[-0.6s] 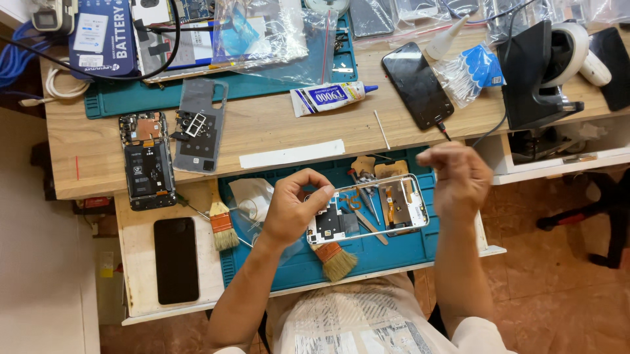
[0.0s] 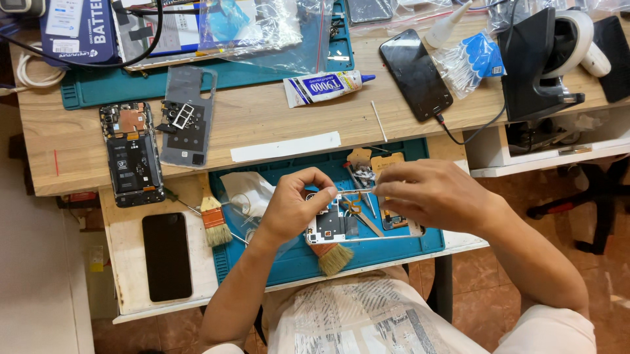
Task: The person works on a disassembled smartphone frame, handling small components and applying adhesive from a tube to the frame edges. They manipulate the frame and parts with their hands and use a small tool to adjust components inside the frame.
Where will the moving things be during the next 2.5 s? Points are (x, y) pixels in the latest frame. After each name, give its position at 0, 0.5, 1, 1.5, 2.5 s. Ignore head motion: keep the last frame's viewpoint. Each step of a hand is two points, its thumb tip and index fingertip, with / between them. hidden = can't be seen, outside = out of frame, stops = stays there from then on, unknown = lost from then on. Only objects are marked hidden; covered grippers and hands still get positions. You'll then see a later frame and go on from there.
white smartphone frame: (364, 216) (339, 203) (341, 194) (339, 191) (337, 192)
T9000 adhesive tube: (325, 88) (325, 88) (314, 93) (279, 147) (280, 147)
left hand: (333, 191)/(336, 189) (304, 179)/(306, 174) (297, 173)/(287, 157) (301, 178)/(293, 135) (296, 178)/(290, 133)
right hand: (385, 198)/(379, 198) (365, 101)/(364, 74) (359, 100)/(352, 87) (326, 141)/(326, 132) (329, 136)/(323, 138)

